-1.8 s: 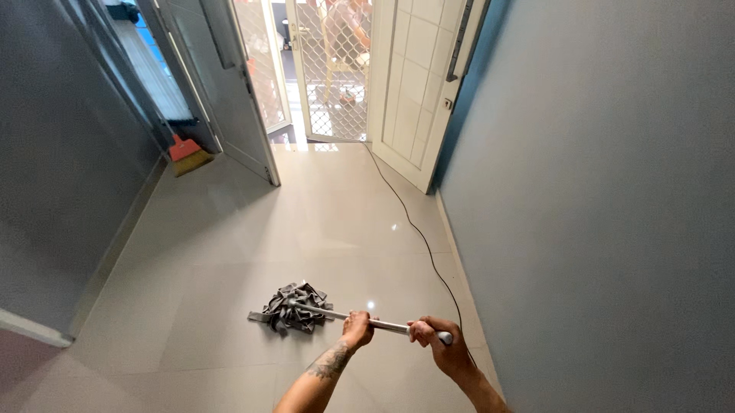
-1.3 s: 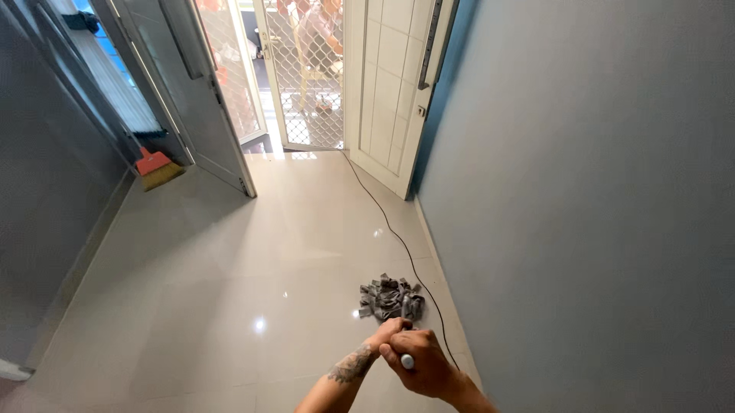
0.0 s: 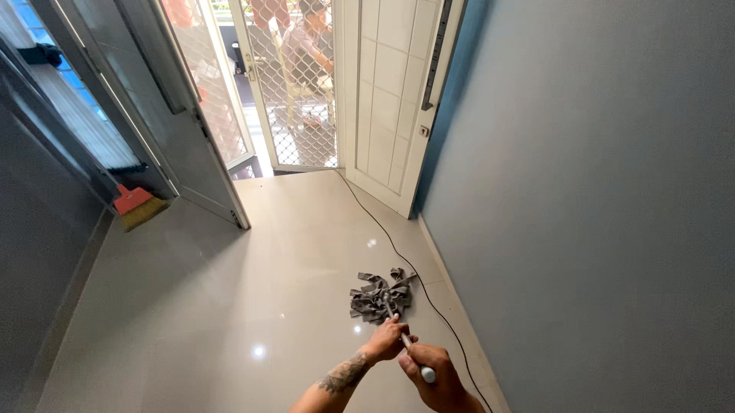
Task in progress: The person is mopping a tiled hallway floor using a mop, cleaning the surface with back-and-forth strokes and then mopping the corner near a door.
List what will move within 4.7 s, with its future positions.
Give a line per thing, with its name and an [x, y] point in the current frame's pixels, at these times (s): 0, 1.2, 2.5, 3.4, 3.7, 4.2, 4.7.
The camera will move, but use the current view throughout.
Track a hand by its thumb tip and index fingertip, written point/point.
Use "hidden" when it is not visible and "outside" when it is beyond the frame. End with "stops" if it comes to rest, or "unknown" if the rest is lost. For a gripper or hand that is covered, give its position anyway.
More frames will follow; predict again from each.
grey strip mop with metal handle: [386, 302] [395, 265] [395, 226] [350, 209] [400, 192] [328, 210] [371, 202]
left hand: [416, 340]/[408, 334] [434, 296]/[424, 303] [426, 256]/[417, 262] [406, 226]/[400, 235] [433, 221]/[423, 228] [379, 226]/[368, 226] [419, 219]/[412, 224]
right hand: [403, 355]/[418, 371] [436, 302]/[448, 315] [430, 235]/[439, 246] [433, 202]/[432, 213] [433, 203]/[439, 212] [409, 193]/[405, 202] [434, 185]/[436, 199]

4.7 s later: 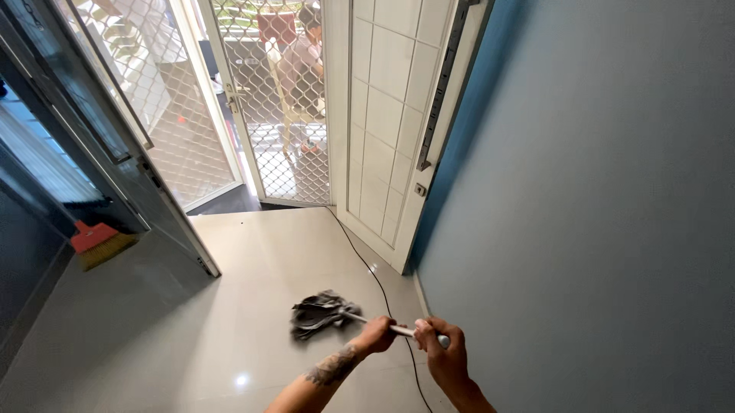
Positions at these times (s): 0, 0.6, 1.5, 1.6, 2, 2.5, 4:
grey strip mop with metal handle: [340, 313] [321, 326] [380, 299] [378, 305] [277, 326] [281, 330] [345, 330]
left hand: [405, 327]/[397, 329] [374, 331]/[369, 328] [416, 325]/[414, 323] [413, 329]/[410, 326] [340, 324]/[337, 321] [381, 329]/[370, 338] [428, 341]/[419, 344]
right hand: [420, 323]/[421, 345] [402, 315]/[410, 336] [409, 322]/[421, 337] [410, 324]/[418, 339] [376, 307]/[376, 323] [421, 319]/[418, 338] [461, 320]/[467, 341]

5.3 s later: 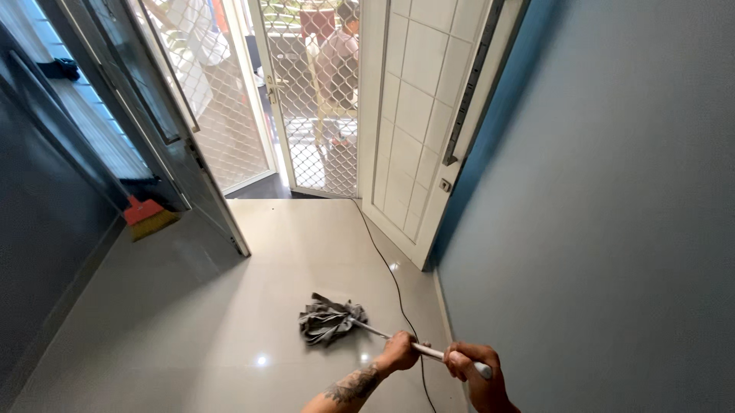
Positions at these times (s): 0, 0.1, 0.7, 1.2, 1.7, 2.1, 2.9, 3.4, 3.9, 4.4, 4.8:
grey strip mop with metal handle: [348, 321] [382, 320] [332, 332] [287, 334] [393, 338] [317, 360] [334, 373] [385, 373] [252, 394] [313, 375] [420, 384]
left hand: [430, 346]/[416, 352] [449, 351]/[439, 357] [385, 344]/[381, 341] [362, 338]/[354, 340] [457, 363]/[452, 363] [387, 366]/[379, 366] [432, 378]/[425, 381] [451, 389]/[444, 387] [340, 384]/[335, 380] [422, 376]/[408, 381] [485, 403]/[473, 402]
right hand: [456, 354]/[458, 373] [466, 363]/[470, 379] [400, 347]/[415, 359] [388, 340]/[397, 356] [490, 378]/[496, 396] [425, 374]/[432, 388] [482, 394]/outside outside [381, 392]/[384, 406] [477, 402]/outside outside

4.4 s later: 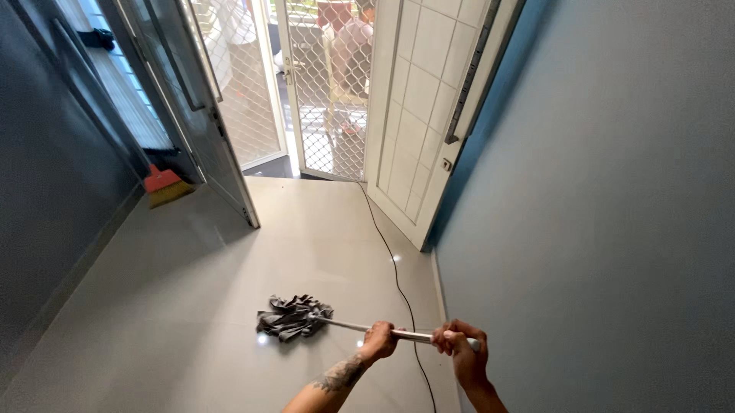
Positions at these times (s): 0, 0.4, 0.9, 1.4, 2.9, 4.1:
grey strip mop with metal handle: [311, 318] [404, 328] [302, 335] [304, 346] [306, 354] [266, 362]
left hand: [407, 329]/[395, 335] [460, 352]/[451, 353] [375, 341]/[369, 339] [389, 361]/[384, 360] [391, 368]/[384, 370] [335, 371]/[333, 369]
right hand: [449, 333]/[449, 347] [470, 347]/[477, 364] [412, 328]/[418, 341] [438, 354]/[440, 381] [414, 388]/[420, 407] [355, 398]/[357, 412]

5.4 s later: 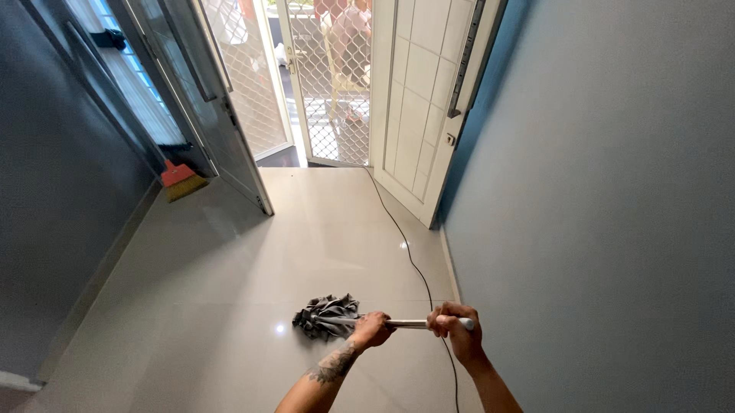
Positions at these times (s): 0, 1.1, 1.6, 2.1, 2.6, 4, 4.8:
grey strip mop with metal handle: [333, 320] [406, 316] [295, 349] [341, 355] [391, 342] [387, 376] [308, 382]
left hand: [395, 326]/[391, 323] [455, 315]/[454, 314] [369, 312]/[364, 315] [436, 326]/[427, 326] [442, 333]/[447, 322] [461, 362]/[455, 361] [381, 372]/[375, 370]
right hand: [441, 317]/[447, 331] [449, 305]/[461, 315] [400, 285]/[410, 296] [473, 298]/[482, 316] [401, 332]/[416, 339] [499, 377]/[510, 399] [418, 379]/[427, 396]

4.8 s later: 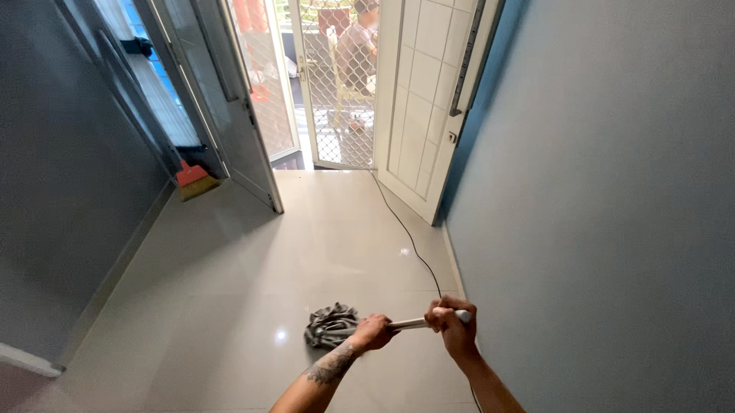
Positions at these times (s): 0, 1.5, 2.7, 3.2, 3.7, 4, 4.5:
grey strip mop with metal handle: [339, 328] [356, 352] [432, 365] [318, 383] [321, 392] [420, 388] [389, 389]
left hand: [399, 329]/[394, 330] [413, 348]/[407, 346] [478, 374]/[471, 378] [391, 358]/[384, 360] [421, 376]/[413, 375] [495, 385]/[489, 387] [436, 392]/[433, 387]
right hand: [439, 310]/[447, 323] [435, 331]/[442, 348] [487, 378]/[501, 395] [423, 331]/[429, 348] [478, 366]/[482, 386] [547, 388]/outside [461, 405]/outside

